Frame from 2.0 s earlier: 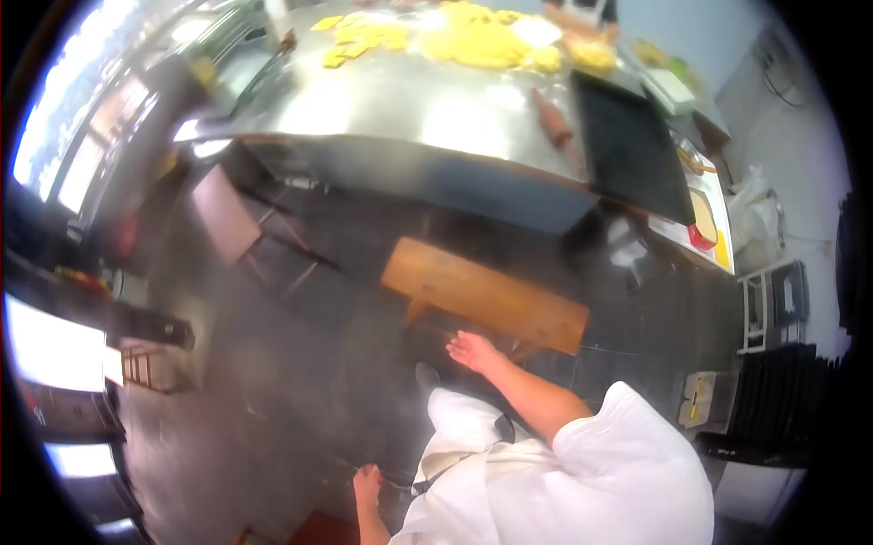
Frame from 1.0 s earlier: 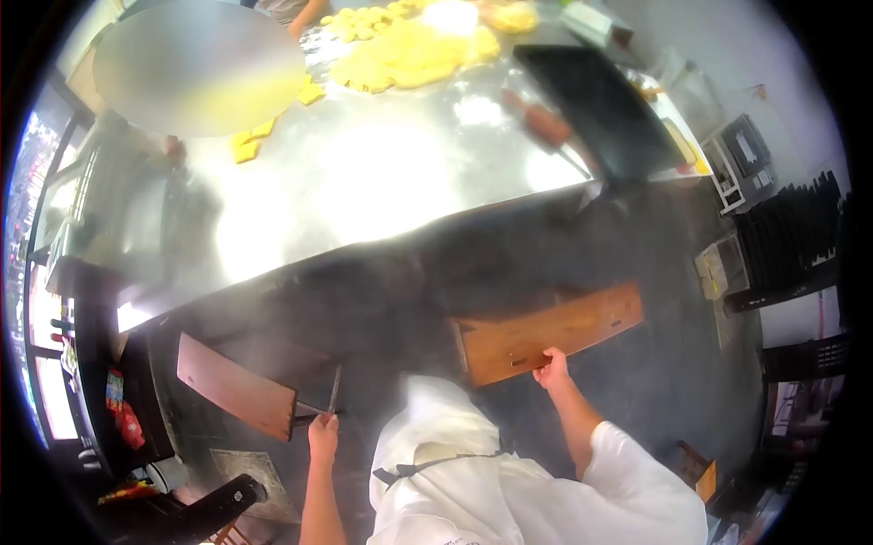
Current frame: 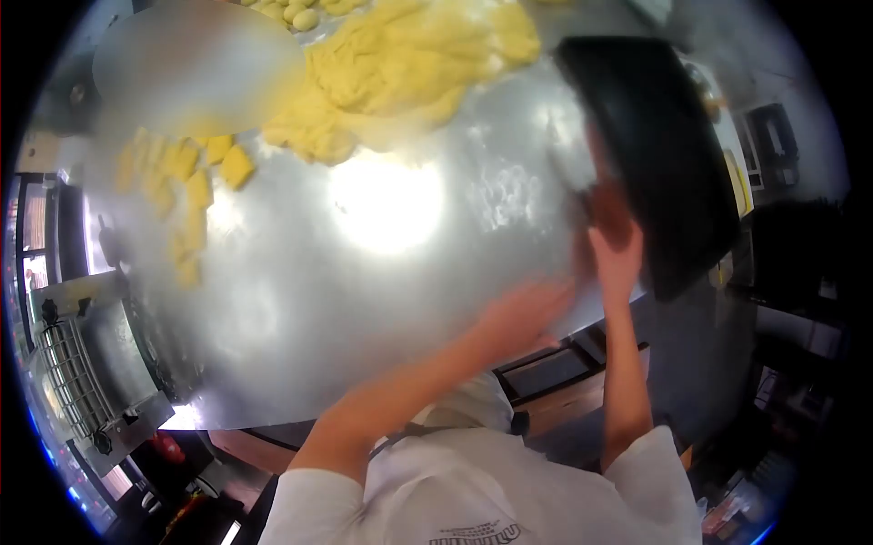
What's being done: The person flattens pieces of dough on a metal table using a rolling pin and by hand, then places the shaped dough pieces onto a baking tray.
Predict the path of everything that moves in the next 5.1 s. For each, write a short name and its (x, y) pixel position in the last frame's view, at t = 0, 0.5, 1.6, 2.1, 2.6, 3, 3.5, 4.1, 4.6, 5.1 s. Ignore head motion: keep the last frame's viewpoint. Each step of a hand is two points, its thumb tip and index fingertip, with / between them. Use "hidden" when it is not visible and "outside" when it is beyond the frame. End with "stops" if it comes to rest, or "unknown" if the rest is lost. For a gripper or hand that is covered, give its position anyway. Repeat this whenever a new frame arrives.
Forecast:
wooden rolling pin: (611, 211) (538, 221) (458, 221) (459, 219) (453, 216) (450, 217) (513, 189) (554, 242) (557, 238) (565, 223)
square piece of yellow dough: (188, 272) (188, 272) (204, 275) (314, 281) (314, 281) (324, 293) (419, 246) (457, 239) stops
left hand: (557, 340)/(570, 289) (381, 262)/(347, 224) (196, 288)/(183, 287) (247, 261)/(231, 238) (297, 242)/(284, 217) (313, 297)/(297, 288) (402, 241)/(391, 221) outside outside (379, 197)/(362, 168)
right hand: (597, 230)/(626, 217) (537, 247)/(568, 217) (451, 247)/(479, 211) (451, 241)/(480, 208) (450, 240)/(477, 205) (451, 244)/(477, 207) (497, 217)/(534, 190) (559, 262)/(582, 224) (566, 251)/(586, 214) (560, 239)/(591, 211)

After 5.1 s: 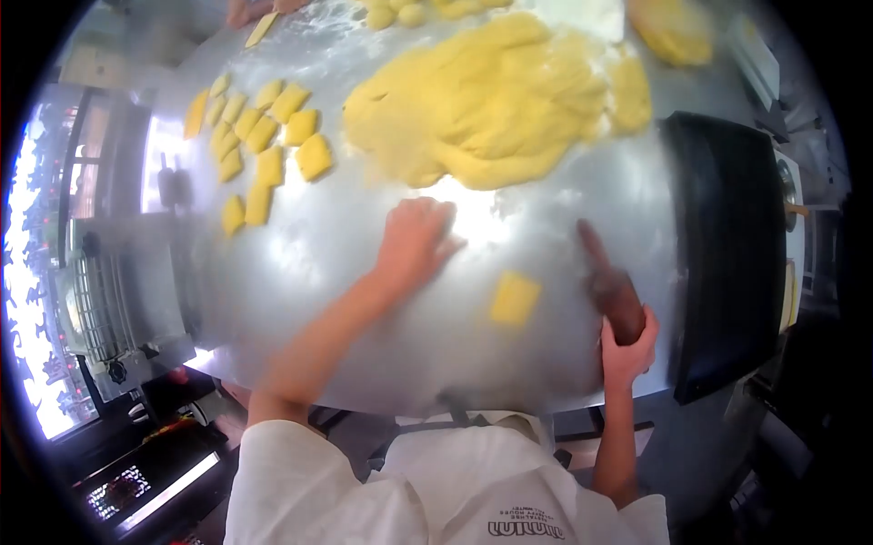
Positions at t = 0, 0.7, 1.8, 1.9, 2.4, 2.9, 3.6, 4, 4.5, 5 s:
wooden rolling pin: (619, 307) (623, 299) (588, 309) (584, 310) (578, 301) (480, 337) (495, 353) (625, 289) (617, 298) (611, 307)
square piece of yellow dough: (514, 298) (514, 298) (494, 354) (495, 363) (491, 369) (486, 376) (486, 376) (498, 365) (493, 289) (533, 348)
left hand: (453, 240)/(444, 206) (495, 317)/(482, 288) (488, 369)/(498, 357) (493, 381)/(497, 365) (532, 353)/(497, 311) (425, 337)/(422, 351) (436, 343)/(429, 353) (497, 350)/(484, 333) (507, 292)/(499, 279) (531, 336)/(528, 308)
right hand: (609, 322)/(646, 305) (610, 318)/(649, 309) (590, 331)/(616, 301) (590, 334)/(613, 301) (578, 327)/(609, 288) (506, 354)/(509, 312) (520, 357)/(534, 307) (641, 310)/(642, 298) (634, 320)/(640, 305) (625, 325)/(633, 304)

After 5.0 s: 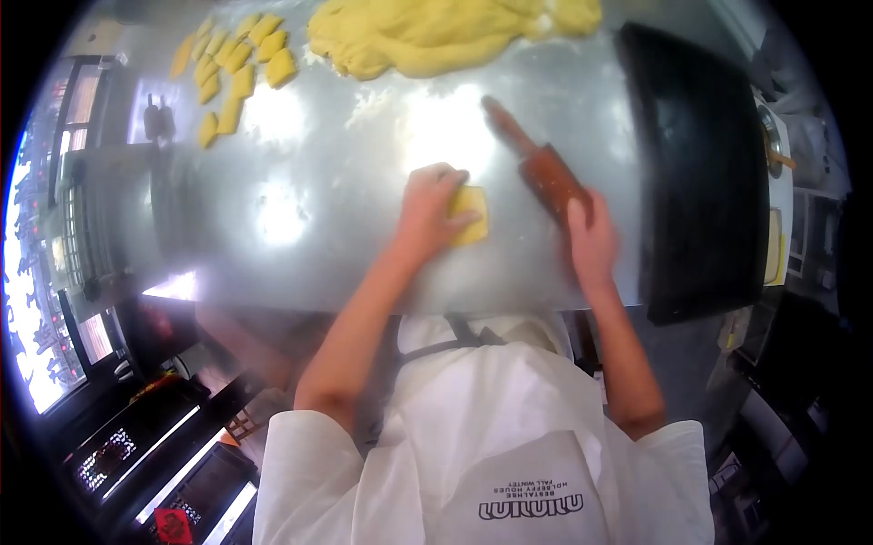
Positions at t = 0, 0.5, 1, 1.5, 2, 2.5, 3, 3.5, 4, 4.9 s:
wooden rolling pin: (557, 185) (548, 188) (475, 227) (456, 199) (462, 176) (528, 140) (558, 143) (549, 145) (548, 144) (434, 170)
square piece of yellow dough: (467, 215) (462, 208) (457, 201) (457, 201) (457, 201) (457, 201) (448, 153) (449, 199) (466, 199) (448, 203)
left hand: (469, 211)/(462, 176) (513, 218)/(477, 164) (391, 211)/(383, 205) (398, 196)/(391, 208) (401, 178)/(394, 200) (418, 160)/(404, 153) (439, 151)/(433, 137) (441, 199)/(430, 172) (482, 176)/(452, 132) (388, 179)/(381, 200)
right hand: (573, 202)/(584, 188) (550, 217)/(581, 179) (503, 240)/(508, 192) (477, 189)/(492, 169) (484, 150)/(496, 145) (557, 140)/(561, 135) (586, 155)/(588, 149) (573, 162)/(582, 150) (571, 159)/(581, 148) (452, 152)/(463, 129)

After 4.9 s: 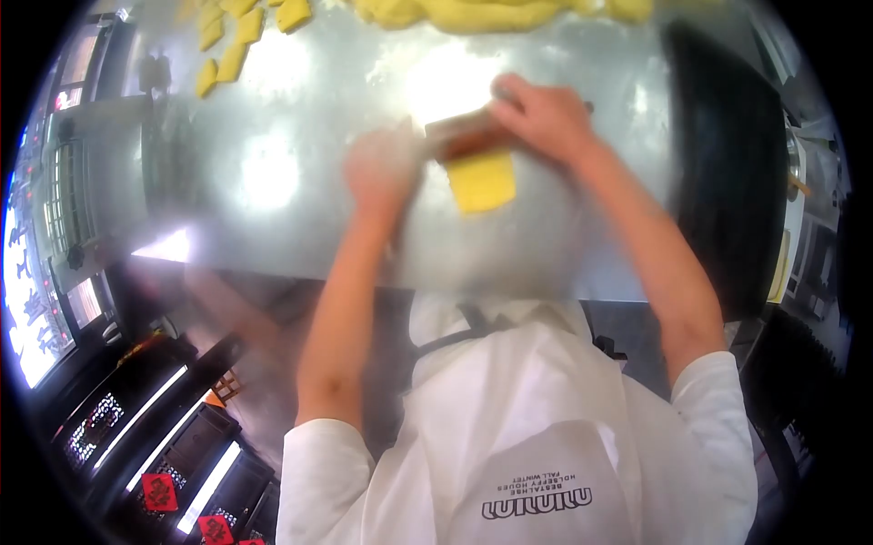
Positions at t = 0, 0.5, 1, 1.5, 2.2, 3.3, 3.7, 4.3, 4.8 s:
wooden rolling pin: (468, 135) (534, 135) (601, 141) (591, 157) (572, 155) (451, 167) (448, 192) (593, 152) (588, 155)
square piece of yellow dough: (480, 177) (480, 177) (480, 173) (465, 185) (454, 182) (441, 173) (441, 173) (463, 183) (471, 198)
left hand: (414, 140)/(401, 163) (419, 128)/(411, 123) (472, 170)/(457, 157) (500, 223)/(478, 146) (451, 173)/(434, 122) (384, 125)/(373, 144) (384, 147)/(373, 156) (441, 162)/(425, 154) (463, 254)/(476, 241)
right hand: (492, 118)/(504, 94) (567, 117)/(570, 111) (633, 167)/(627, 162) (614, 187)/(623, 177) (577, 185)/(600, 169) (460, 179)/(496, 140) (465, 191)/(493, 162) (624, 178)/(617, 172) (620, 179)/(618, 171)

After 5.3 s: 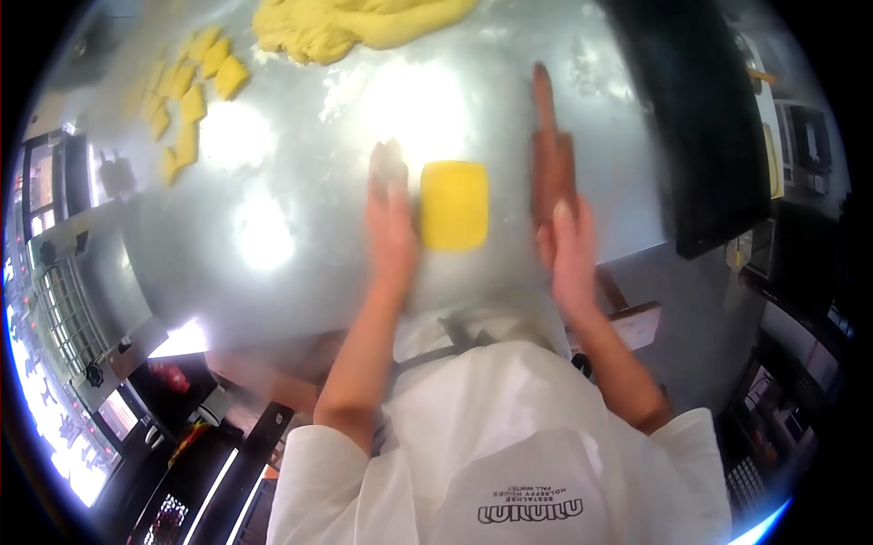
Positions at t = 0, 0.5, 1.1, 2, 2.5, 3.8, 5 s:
wooden rolling pin: (554, 177) (562, 203) (474, 223) (505, 208) (574, 169) (496, 145) (498, 147)
square piece of yellow dough: (454, 206) (454, 206) (454, 206) (454, 206) (462, 217) (375, 208) (381, 206)
left hand: (389, 178)/(380, 146) (456, 189)/(413, 145) (371, 185)/(372, 182) (393, 175)/(387, 176) (458, 185)/(447, 168) (412, 235)/(383, 186) (417, 191)/(417, 180)
right hand: (559, 199)/(558, 189) (548, 231)/(580, 207) (500, 246)/(514, 190) (538, 205)/(551, 181) (598, 192)/(601, 183) (491, 175)/(530, 145) (489, 179)/(532, 151)

